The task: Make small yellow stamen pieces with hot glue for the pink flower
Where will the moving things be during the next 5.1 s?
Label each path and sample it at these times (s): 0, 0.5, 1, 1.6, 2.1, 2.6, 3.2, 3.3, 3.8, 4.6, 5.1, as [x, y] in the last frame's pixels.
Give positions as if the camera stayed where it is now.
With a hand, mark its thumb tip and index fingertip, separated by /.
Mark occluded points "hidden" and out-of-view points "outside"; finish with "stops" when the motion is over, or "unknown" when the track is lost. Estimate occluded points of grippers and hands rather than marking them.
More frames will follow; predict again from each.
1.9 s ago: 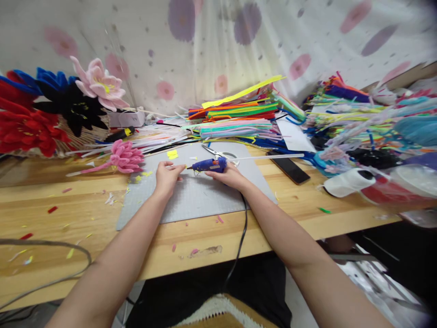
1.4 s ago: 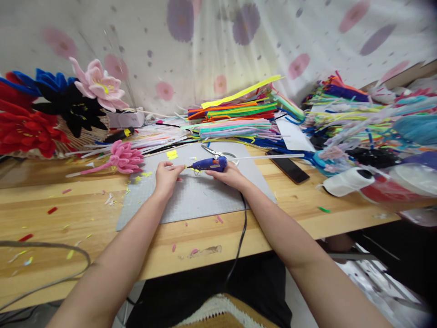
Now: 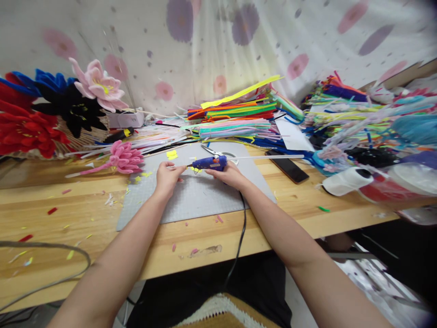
blue hot glue gun: [210, 163] [210, 163] [217, 159] [252, 145] [248, 151] stops
short white stamen stem: [184, 167] [184, 167] [183, 166] [180, 165] [182, 165] [186, 167] [190, 169] [190, 169] [189, 171] [181, 170] [174, 167]
left hand: [187, 166]/[174, 164] [187, 166]/[174, 164] [185, 164]/[171, 163] [183, 163]/[168, 162] [184, 163]/[168, 161] [191, 169]/[177, 164] [192, 169]/[179, 163] [194, 170]/[181, 164] [192, 172]/[177, 166] [182, 168]/[164, 165] [174, 163]/[159, 160]
right hand: [205, 171]/[208, 171] [205, 171]/[208, 171] [211, 167]/[215, 169] [244, 149]/[248, 154] [247, 165]/[259, 166] [189, 168]/[192, 159] [192, 163]/[201, 159] [190, 165]/[199, 161] [190, 167]/[194, 162] [197, 158]/[202, 157] [198, 158]/[202, 157]

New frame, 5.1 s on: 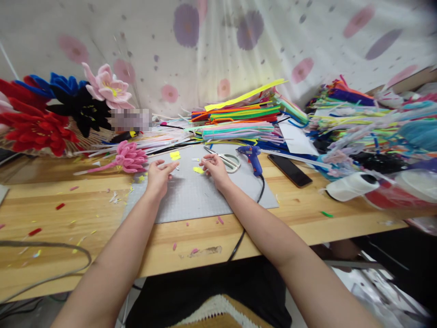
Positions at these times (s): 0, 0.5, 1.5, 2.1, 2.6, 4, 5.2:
left hand: [178, 163]/[163, 160] [177, 171]/[168, 161] [159, 161]/[162, 163] [138, 153]/[133, 148] [153, 160]/[149, 157] [193, 175]/[196, 160] [171, 165]/[169, 153]
right hand: [200, 159]/[205, 159] [199, 159]/[204, 160] [193, 172]/[191, 164] [176, 188]/[174, 178] [200, 164]/[197, 159] [205, 161]/[212, 148] [199, 168]/[195, 161]

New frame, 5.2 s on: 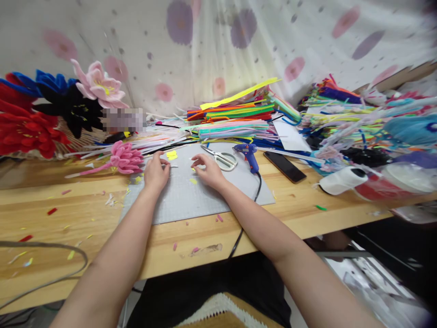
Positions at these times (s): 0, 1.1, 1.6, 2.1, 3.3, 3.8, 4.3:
blue hot glue gun: [248, 150] [248, 150] [248, 150] [248, 150] [212, 162] stops
short white stamen stem: [173, 167] [173, 168] [173, 167] [180, 168] [184, 168] stops
left hand: [167, 165]/[166, 153] [167, 166]/[163, 153] [172, 161]/[169, 153] [179, 167]/[180, 169] [184, 169]/[184, 170] stops
right hand: [197, 168]/[192, 160] [189, 159]/[182, 152] [189, 161]/[188, 154] [193, 164]/[192, 156] [209, 167]/[214, 174] stops

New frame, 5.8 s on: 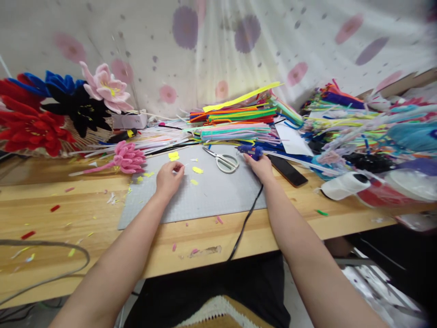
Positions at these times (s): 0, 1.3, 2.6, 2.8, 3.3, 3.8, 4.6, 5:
small yellow stamen piece: [194, 182] [195, 181] [194, 169] stops
right hand: [244, 154]/[249, 157] [194, 179]/[196, 179] [193, 172]/[198, 164] [194, 173]/[199, 164] [193, 172]/[198, 164] stops

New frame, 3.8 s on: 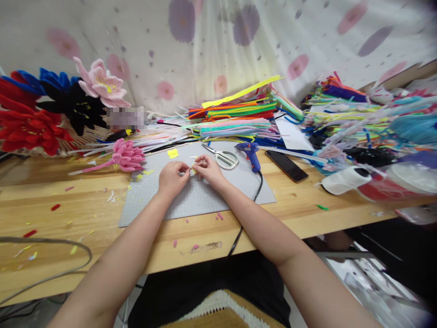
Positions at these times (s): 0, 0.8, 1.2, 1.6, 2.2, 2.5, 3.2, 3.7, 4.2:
left hand: [188, 170]/[188, 172] [189, 169]/[188, 164] [190, 169]/[187, 164] [194, 168]/[189, 163] [189, 163]/[185, 160] [193, 166]/[188, 161] [190, 164]/[178, 157] stops

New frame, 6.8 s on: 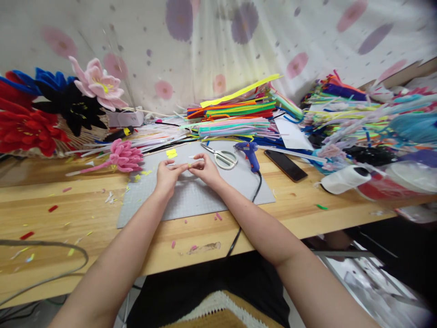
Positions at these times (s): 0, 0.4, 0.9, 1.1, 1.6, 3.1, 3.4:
short white stamen stem: [188, 166] [187, 168] [187, 167] [186, 167] [186, 165] [181, 165] [179, 164]
right hand: [188, 170]/[195, 160] [187, 172]/[192, 161] [186, 171]/[192, 161] [186, 171]/[192, 161] [187, 168]/[195, 160] [227, 171]/[229, 166] [247, 163]/[257, 163]

